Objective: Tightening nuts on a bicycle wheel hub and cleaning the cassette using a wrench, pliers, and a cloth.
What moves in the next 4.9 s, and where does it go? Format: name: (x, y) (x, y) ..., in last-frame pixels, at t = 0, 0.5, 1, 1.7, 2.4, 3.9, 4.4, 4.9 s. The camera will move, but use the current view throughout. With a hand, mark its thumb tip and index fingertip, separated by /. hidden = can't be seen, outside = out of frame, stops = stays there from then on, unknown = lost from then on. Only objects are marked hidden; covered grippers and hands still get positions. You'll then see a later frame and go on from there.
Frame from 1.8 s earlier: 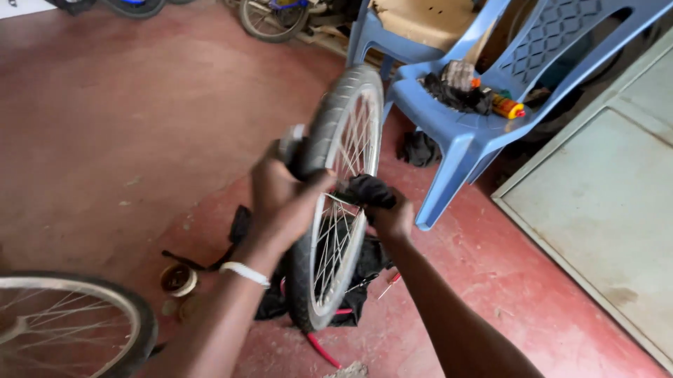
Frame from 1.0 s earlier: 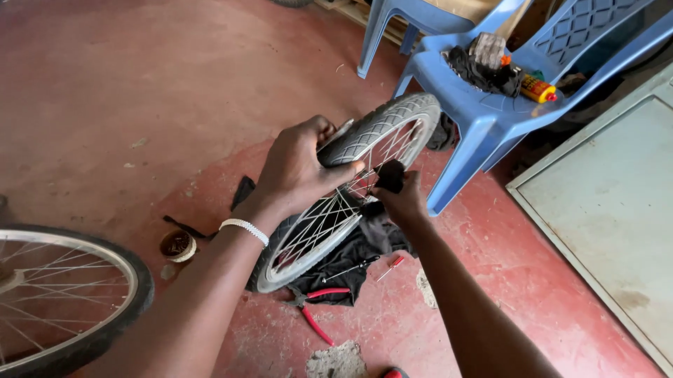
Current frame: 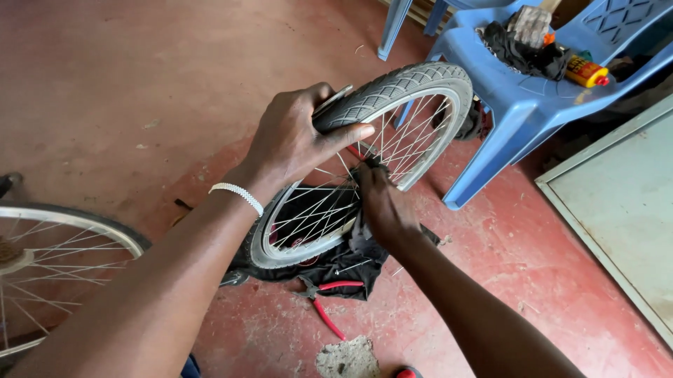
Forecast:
bicycle front wheel with black hub: (355, 173) (351, 172) (351, 173) (349, 171) (361, 170) (373, 166) (379, 165) (361, 165)
small black rag: (364, 210) (368, 190) (370, 185) (372, 200) (369, 208) (393, 199) (399, 192) (380, 201)
bunch of wrenches: (332, 101) (332, 99) (346, 104) (354, 105) (361, 102) (370, 99) (350, 88) (333, 96)
left hand: (369, 133)/(336, 119) (359, 135)/(334, 119) (367, 140)/(344, 125) (375, 142)/(353, 124) (377, 138)/(351, 121) (393, 137)/(365, 120) (374, 124)/(353, 116) (359, 128)/(337, 121)
right hand: (368, 194)/(360, 171) (382, 200)/(360, 175) (377, 210)/(367, 192) (378, 202)/(375, 179) (377, 208)/(371, 182) (388, 209)/(412, 198) (387, 199)/(408, 164) (374, 203)/(371, 170)

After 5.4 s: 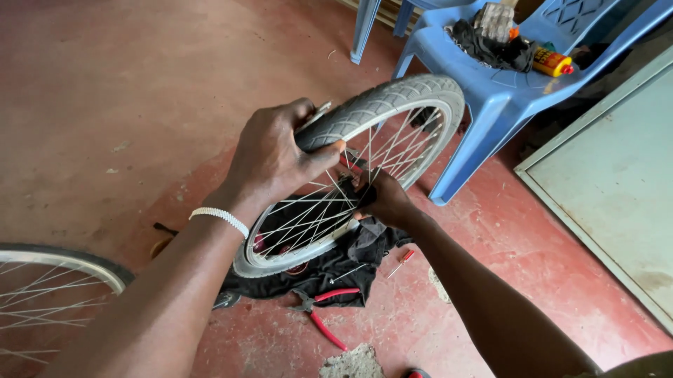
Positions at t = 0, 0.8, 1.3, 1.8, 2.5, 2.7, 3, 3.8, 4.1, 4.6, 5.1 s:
bicycle front wheel with black hub: (347, 184) (355, 178) (362, 171) (359, 172) (353, 172) (348, 173) (372, 181) (395, 192) (386, 192) (425, 178) (468, 154)
small black rag: (366, 210) (384, 193) (399, 188) (368, 224) (375, 190) (376, 175) (360, 87) (434, 135) (413, 148) (420, 145) (396, 210)
bunch of wrenches: (316, 114) (342, 104) (362, 89) (354, 94) (334, 91) (314, 79) (330, 95) (374, 141) (382, 176) (362, 183) (353, 200)
left hand: (345, 148)/(315, 135) (364, 128)/(334, 123) (389, 117)/(356, 114) (381, 118)/(349, 118) (368, 92)/(335, 115) (350, 74)/(326, 110) (352, 99)/(356, 107) (417, 66)/(401, 89) (401, 53)/(383, 91) (381, 101)/(368, 115) (390, 128)/(370, 129)
right hand: (354, 222)/(359, 192) (366, 204)/(382, 193) (378, 199)/(388, 189) (383, 203)/(372, 206) (376, 182)/(385, 182) (392, 149)/(395, 162) (340, 85)/(377, 76) (450, 84)/(437, 109) (427, 96)/(424, 103) (455, 88)/(457, 83) (556, 88)/(566, 60)

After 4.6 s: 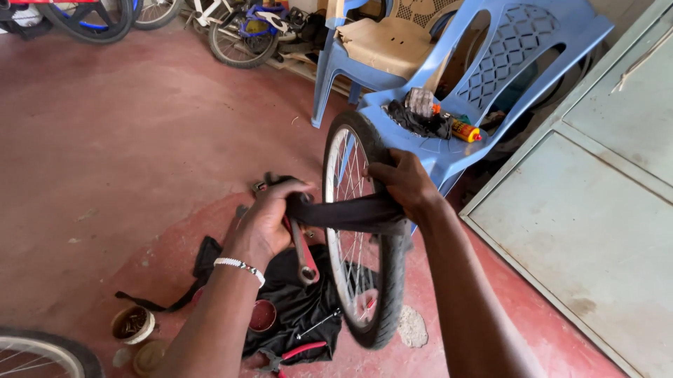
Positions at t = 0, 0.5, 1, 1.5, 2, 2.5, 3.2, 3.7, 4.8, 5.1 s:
bicycle front wheel with black hub: (364, 231) (401, 208) (408, 206) (401, 195) stops
small black rag: (342, 213) (328, 264) (299, 223) (308, 224) (285, 197) (258, 206) (308, 348) outside outside outside
bunch of wrenches: (299, 244) (317, 249) (311, 249) (306, 246) (280, 254) hidden hidden outside outside outside
large black cloth: (292, 305) (292, 305) (292, 305) (292, 305) (292, 305) (292, 305) (281, 285) (278, 285) (280, 299) (281, 302)
red-handled pliers: (286, 359) (286, 359) (286, 359) (286, 359) (286, 359) (286, 359) (286, 359) (286, 359) (282, 377) outside
left hand: (310, 183)/(303, 192) (319, 201)/(306, 201) (299, 189)/(273, 200) (273, 172)/(253, 200) (255, 170)/(272, 179) (243, 167)/(282, 183) (230, 358)/(221, 354) outside/(206, 358) (233, 375)/(226, 376) (252, 366)/outside
right hand: (364, 172)/(369, 165) (443, 166)/(448, 146) (445, 166)/(456, 144) (412, 191)/(428, 172) (285, 205)/(303, 198) (248, 223)/(270, 203) (314, 352)/(312, 343) outside/(310, 377) (305, 377)/outside outside

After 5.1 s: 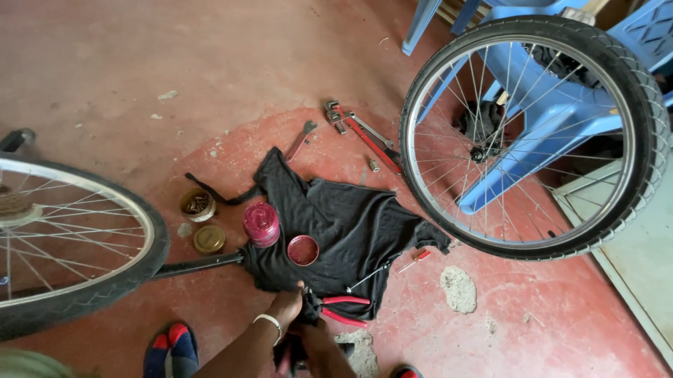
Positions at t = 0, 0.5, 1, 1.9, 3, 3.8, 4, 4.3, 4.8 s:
bicycle rear wheel with cassette: (32, 226) (32, 226) outside (41, 160) (376, 150) (364, 197) (353, 181) (364, 177) (372, 171)
small black rag: (305, 315) (320, 354) (262, 309) hidden (273, 332) stops
bunch of wrenches: (284, 359) (269, 351) (253, 342) stops
large black cloth: (336, 233) (339, 241) (306, 245) stops
round lid with red inside: (303, 250) (303, 250) (303, 250) (303, 250) (303, 250) (303, 250) (302, 251) (300, 253) (282, 204)
left hand: (300, 284)/(297, 301) (295, 284)/(288, 291) (159, 169)/(147, 183) outside (382, 165)/(458, 141) (285, 164)/(272, 166) (293, 237)/(293, 224) (287, 262)/(293, 232) (298, 215)/(282, 185)
right hand: (292, 328)/(288, 322) (285, 323)/(296, 315) (279, 278)/(285, 293) (162, 234)/(161, 238) (555, 168)/(535, 182) (398, 175)/(430, 158) (384, 156)/(414, 138) (406, 122)/(434, 116) (406, 115)/(435, 101)

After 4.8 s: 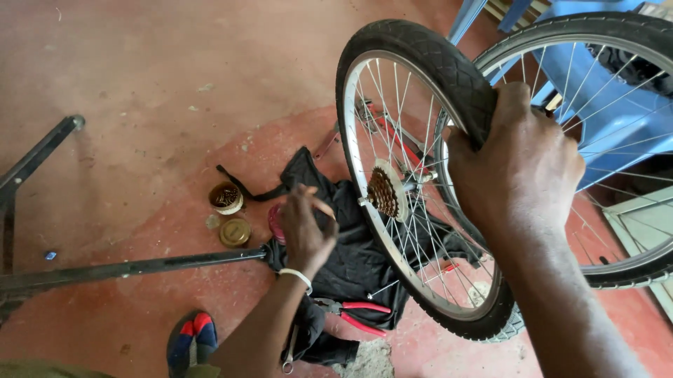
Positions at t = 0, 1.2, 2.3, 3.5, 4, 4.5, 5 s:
bicycle rear wheel with cassette: (419, 184) (414, 186) (416, 189) (402, 180) (343, 138) (373, 139) (391, 120)
round lid with red inside: (316, 208) (281, 215) (203, 206) hidden hidden (178, 249) hidden
magenta grease jar: (279, 222) (280, 222) (204, 213) hidden hidden (175, 253) hidden
left hand: (332, 221)/(318, 190) (301, 224)/(266, 207) (222, 189)/(190, 218) (302, 64)/outside (262, 151)/(254, 115) (271, 141)/(287, 114) (340, 96)/(337, 62)
right hand: (468, 131)/(502, 118) (468, 128)/(497, 123) (479, 129)/(513, 117) (425, 147)/(448, 108) (362, 158)/(357, 125) (413, 140)/(404, 97) (319, 181)/(320, 177)

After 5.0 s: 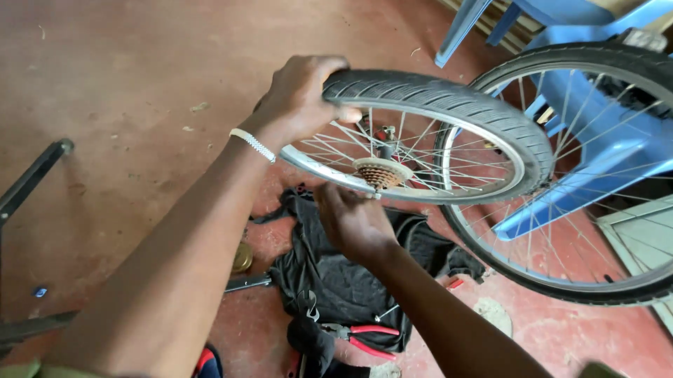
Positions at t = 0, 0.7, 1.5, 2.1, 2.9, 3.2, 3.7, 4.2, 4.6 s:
bicycle rear wheel with cassette: (400, 142) (385, 113) (387, 120) (390, 125) (395, 134) (396, 131) (399, 135) (394, 156) (408, 202)
small black rag: (313, 347) (313, 347) (313, 347) (326, 365) (351, 367) (305, 345) (545, 222) (451, 336) (451, 336)
bunch of wrenches: (307, 320) (307, 320) (307, 320) (318, 315) (313, 315) (337, 287) (647, 142) (632, 133) (512, 272)
flat red-handled spanner: hidden hidden (327, 186) (302, 334) stops
left hand: (346, 119)/(344, 85) (366, 62)/(352, 48) (357, 72)/(345, 67) (340, 99)/(338, 64) (346, 106)/(351, 72) (349, 103)/(351, 73) (335, 112)/(339, 88) (329, 127)/(331, 96) (331, 184)/(350, 142)
right hand: (326, 205)/(327, 200) (341, 199)/(342, 195) (346, 175)/(350, 178) (317, 346)/(329, 344) (317, 312)/(329, 317) (332, 289)/(338, 297) (601, 132)/(596, 151) (621, 77)/(585, 120) (454, 217)/(452, 228)

